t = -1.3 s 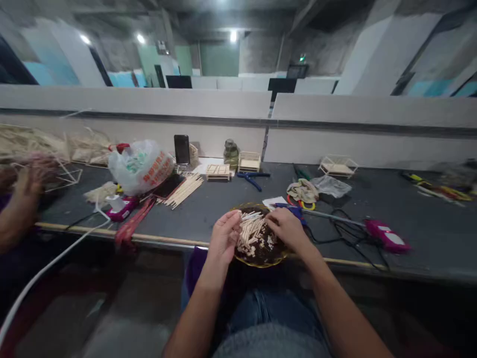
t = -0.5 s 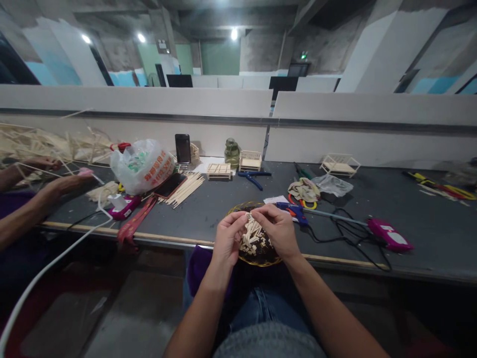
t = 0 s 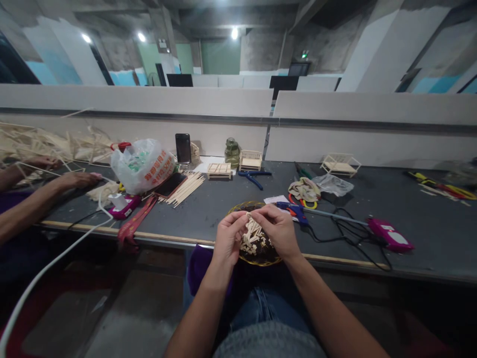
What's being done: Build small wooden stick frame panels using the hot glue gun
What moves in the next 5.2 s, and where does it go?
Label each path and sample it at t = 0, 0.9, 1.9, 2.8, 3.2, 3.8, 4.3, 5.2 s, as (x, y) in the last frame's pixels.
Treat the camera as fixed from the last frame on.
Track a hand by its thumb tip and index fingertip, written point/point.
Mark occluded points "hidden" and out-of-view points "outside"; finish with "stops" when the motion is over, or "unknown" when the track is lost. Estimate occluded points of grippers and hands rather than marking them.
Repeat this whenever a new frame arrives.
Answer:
right hand: (253, 214)/(252, 218) (254, 215)/(252, 218) (251, 218)/(250, 217) (255, 218)/(253, 218) (257, 220)/(254, 219) (263, 215)/(261, 218) (263, 213)/(261, 216) (257, 216)/(256, 220)

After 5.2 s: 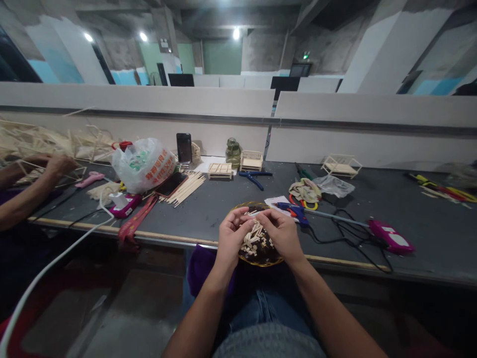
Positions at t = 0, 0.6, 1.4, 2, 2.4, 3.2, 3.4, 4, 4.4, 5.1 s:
small wooden stick assembly: (253, 215) (253, 213) (252, 215) (251, 217) (251, 216) (247, 215) (246, 212) (234, 202) hidden hidden
left hand: (256, 220)/(249, 210) (254, 219)/(249, 211) (254, 220)/(248, 210) (252, 219)/(246, 210) (251, 219)/(245, 210) (249, 214)/(241, 208) (249, 213)/(241, 206) (234, 201)/(226, 196) (214, 179)/(208, 180) (257, 217)/(263, 212)
right hand: (258, 216)/(257, 220) (264, 217)/(257, 215) (256, 221)/(256, 222) (255, 223)/(254, 221) (259, 220)/(255, 220) (269, 214)/(261, 211) (272, 209)/(266, 208) (246, 208)/(243, 205) (248, 200)/(244, 200) (268, 199)/(264, 198)

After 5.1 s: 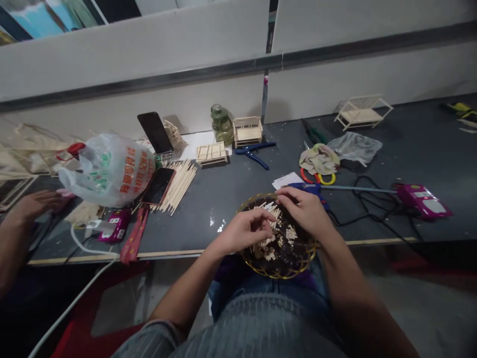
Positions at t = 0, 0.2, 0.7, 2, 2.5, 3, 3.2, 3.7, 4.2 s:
purple cloth: outside outside outside (259, 312) (193, 316) (206, 248) (197, 242) (197, 270) (197, 270)
left hand: (274, 236)/(280, 225) (288, 248)/(299, 239) (281, 245)/(289, 238) (249, 326)/(262, 286) (167, 243)/(159, 219) (208, 205)/(211, 183) (217, 219)/(216, 197) (234, 215)/(216, 192) (267, 245)/(262, 218)
right hand: (281, 197)/(275, 195) (286, 207)/(279, 205) (301, 220)/(292, 216) (323, 245)/(311, 236) (300, 246)/(289, 243) (301, 234)/(291, 231) (308, 231)/(297, 226) (304, 223)/(293, 217) (291, 230)/(287, 232)

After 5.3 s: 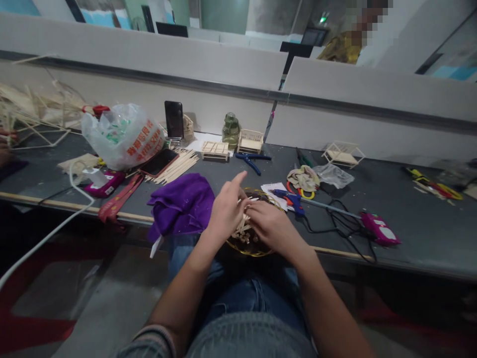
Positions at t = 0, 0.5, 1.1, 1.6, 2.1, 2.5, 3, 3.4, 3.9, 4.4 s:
left hand: (246, 200)/(246, 173) (248, 222)/(256, 199) (246, 219)/(259, 200) (243, 221)/(256, 199) (246, 220)/(255, 197) (246, 220)/(255, 197) (243, 217)/(254, 196) (245, 215)/(253, 194) (247, 215)/(253, 195) (256, 208)/(255, 190)
right hand: (249, 220)/(244, 215) (269, 220)/(263, 220) (263, 224)/(259, 225) (264, 223)/(259, 224) (261, 224)/(257, 226) (256, 222)/(255, 223) (265, 217)/(263, 219) (257, 221)/(257, 224) (257, 221)/(258, 224) (259, 209)/(259, 213)

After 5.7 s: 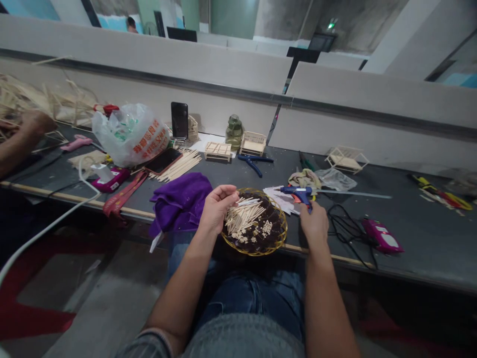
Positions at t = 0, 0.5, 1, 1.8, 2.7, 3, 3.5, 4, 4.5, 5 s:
blue hot glue gun: (300, 194) (296, 189) (289, 198) (277, 199) (277, 199) (278, 200) (278, 199) (277, 199) (277, 199) (281, 198)
right hand: (304, 204)/(309, 202) (286, 204)/(282, 205) (276, 210)/(271, 209) (268, 211)/(267, 208) (268, 212)/(268, 211) stops

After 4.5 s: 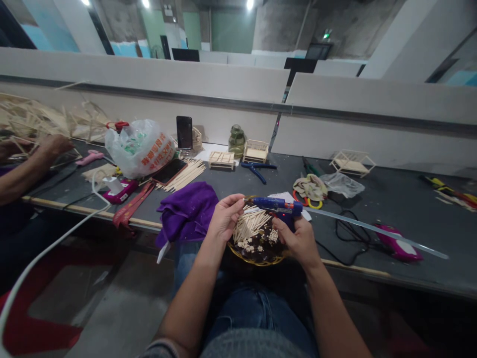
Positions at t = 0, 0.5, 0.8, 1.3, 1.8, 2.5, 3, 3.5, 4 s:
blue hot glue gun: (282, 207) (285, 206) (295, 205) (292, 205) (323, 202) (301, 210) stops
short wooden stick: (244, 200) (244, 199) (245, 200) (247, 200) (247, 201) (249, 202) (249, 203) (252, 205) (254, 206)
left hand: (247, 202)/(242, 198) (246, 202)/(242, 197) (249, 202)/(244, 199) (250, 203)/(246, 199) (250, 204)/(246, 200) (252, 205)/(248, 201) (252, 206)/(248, 203) (255, 209)/(251, 205) (256, 211)/(252, 205)
right hand: (274, 220)/(274, 217) (277, 219)/(276, 219) (283, 216)/(280, 218) (280, 218)/(280, 220) (311, 207)/(314, 209) (274, 229)/(273, 232) (264, 231)/(264, 235) (263, 211)/(260, 213) (259, 209)/(256, 209)

